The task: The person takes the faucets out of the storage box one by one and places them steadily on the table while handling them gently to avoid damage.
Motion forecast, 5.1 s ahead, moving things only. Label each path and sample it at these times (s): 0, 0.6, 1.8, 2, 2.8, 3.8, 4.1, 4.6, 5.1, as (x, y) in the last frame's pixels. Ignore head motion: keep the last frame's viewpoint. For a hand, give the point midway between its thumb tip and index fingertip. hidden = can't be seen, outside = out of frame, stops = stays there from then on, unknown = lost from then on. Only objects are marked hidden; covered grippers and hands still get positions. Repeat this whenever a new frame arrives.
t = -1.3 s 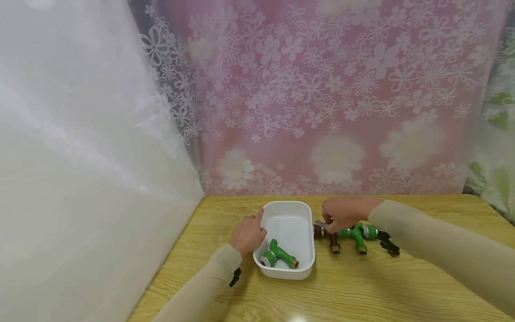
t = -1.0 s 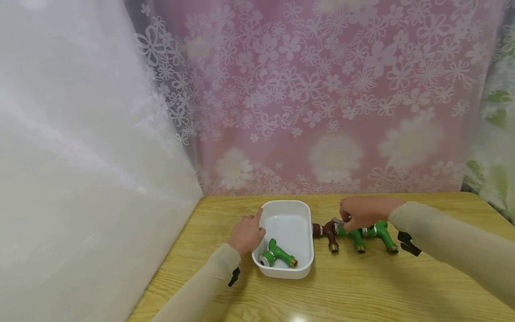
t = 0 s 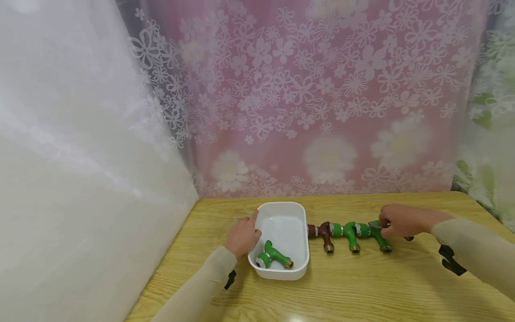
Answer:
silver metal faucet: (386, 228) (401, 233) (399, 235) (399, 235) (398, 235) hidden hidden hidden hidden
right hand: (389, 227) (403, 234) (398, 236) (397, 236) (398, 234) (338, 229) (319, 230) (298, 236) (282, 241)

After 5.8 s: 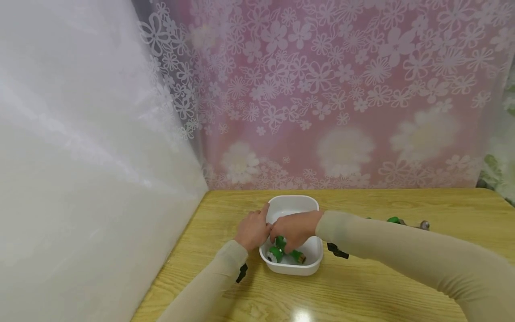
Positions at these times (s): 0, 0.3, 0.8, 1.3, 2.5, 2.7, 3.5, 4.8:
green faucet: (285, 251) (285, 252) (285, 253) (290, 255) (315, 231) (325, 228) (375, 219) (450, 226)
right hand: (283, 248) (284, 252) (282, 255) (288, 258) (309, 233) (319, 230) (364, 219) (439, 224)

